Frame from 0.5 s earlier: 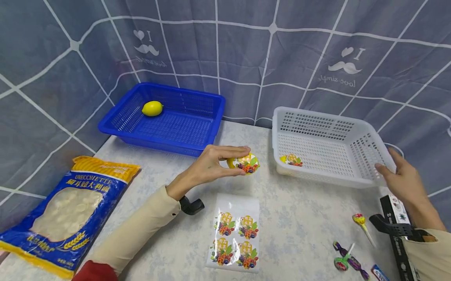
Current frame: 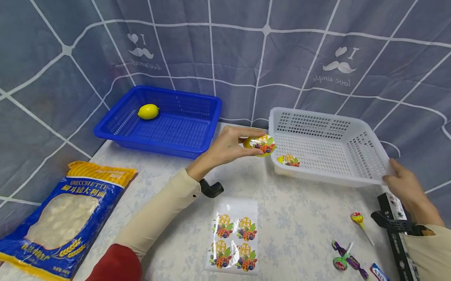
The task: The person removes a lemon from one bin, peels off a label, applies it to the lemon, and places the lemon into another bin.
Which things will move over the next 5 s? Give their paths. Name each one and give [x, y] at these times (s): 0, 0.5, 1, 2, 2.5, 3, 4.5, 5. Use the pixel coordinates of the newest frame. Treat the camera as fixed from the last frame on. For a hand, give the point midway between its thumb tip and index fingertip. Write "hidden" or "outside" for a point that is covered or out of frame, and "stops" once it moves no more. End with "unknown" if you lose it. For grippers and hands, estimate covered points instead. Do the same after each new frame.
yellow lemon: [259, 144] [292, 139] [293, 148] stops
yellow lemon: [148, 112] [148, 112] [148, 112] [148, 112] [148, 112] [148, 112] [154, 113] [168, 117]
left hand: [263, 144] [296, 139] [295, 146] [289, 141] [261, 130] [193, 108] [150, 110] [165, 115]

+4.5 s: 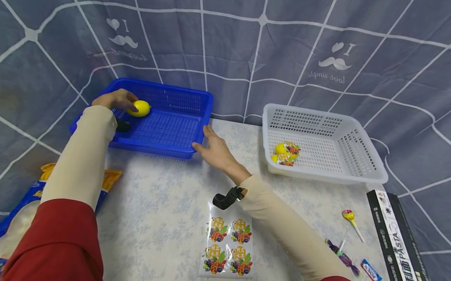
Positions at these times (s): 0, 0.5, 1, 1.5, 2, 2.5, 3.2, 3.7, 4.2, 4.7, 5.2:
yellow lemon: [139, 108] [155, 113] [156, 104] [165, 107] [188, 122] [220, 148] [236, 166] [237, 167] [236, 165] [235, 160] [235, 160]
sheet of fruit stickers: [228, 238] [228, 238] [228, 238] [228, 238] [228, 238] [228, 238] [228, 238] [228, 238] [228, 238] [230, 236] [239, 216]
colorful fruit sticker: [218, 229] [218, 229] [218, 229] [218, 229] [218, 229] [218, 229] [218, 229] [218, 229] [218, 229] [218, 229] [227, 202]
left hand: [135, 105] [152, 110] [152, 100] [161, 104] [182, 120] [215, 144] [233, 164] [232, 167] [232, 164] [230, 165] [229, 184]

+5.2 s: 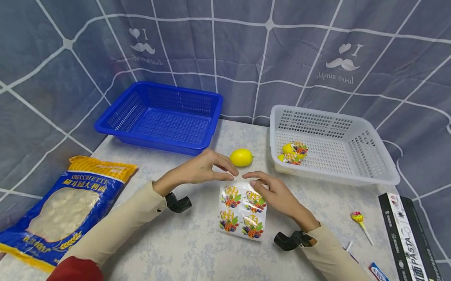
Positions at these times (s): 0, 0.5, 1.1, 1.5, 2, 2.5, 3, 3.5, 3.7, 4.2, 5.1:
yellow lemon: [242, 158] [242, 158] [242, 158] [242, 158] [242, 158] [242, 158] [237, 165] [239, 173] [239, 173] [239, 174] [243, 171]
sheet of fruit stickers: [242, 209] [244, 203] [245, 205] [238, 218] [237, 224] stops
colorful fruit sticker: [232, 196] [235, 188] [237, 187] [235, 185] [235, 186] [230, 185] [231, 182] [237, 174] [239, 173] [240, 174] [247, 169]
left hand: [233, 179] [237, 181] [236, 182] [234, 179] [233, 179] [230, 178] [229, 175] [234, 166] [235, 165] [236, 165] [239, 177]
right hand: [245, 180] [250, 175] [251, 178] [243, 189] [246, 171] [244, 157] [237, 166] [236, 173] stops

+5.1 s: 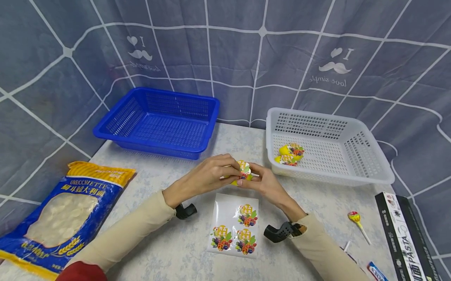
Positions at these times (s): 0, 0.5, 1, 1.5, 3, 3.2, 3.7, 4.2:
yellow lemon: [240, 172] [239, 174] [240, 172] [241, 167] [239, 164] [240, 161] [277, 149] [317, 158]
colorful fruit sticker: [243, 171] [243, 172] [242, 173] [244, 168] [243, 165] [245, 163] [281, 151] [321, 158]
left hand: [236, 178] [238, 177] [239, 174] [242, 169] [241, 166] [243, 164] [282, 151] [322, 159]
right hand: [236, 174] [236, 175] [239, 172] [243, 166] [380, 151] [383, 160] stops

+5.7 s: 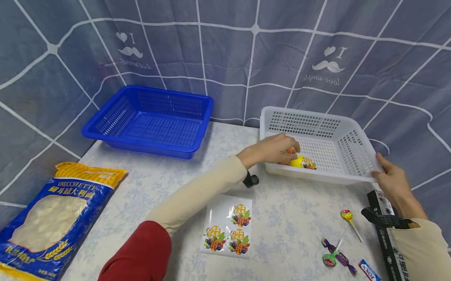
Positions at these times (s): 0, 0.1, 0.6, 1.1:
left hand: [296, 156] [283, 150] [185, 127] [147, 122]
right hand: [375, 160] [375, 160] [375, 160] [350, 149]

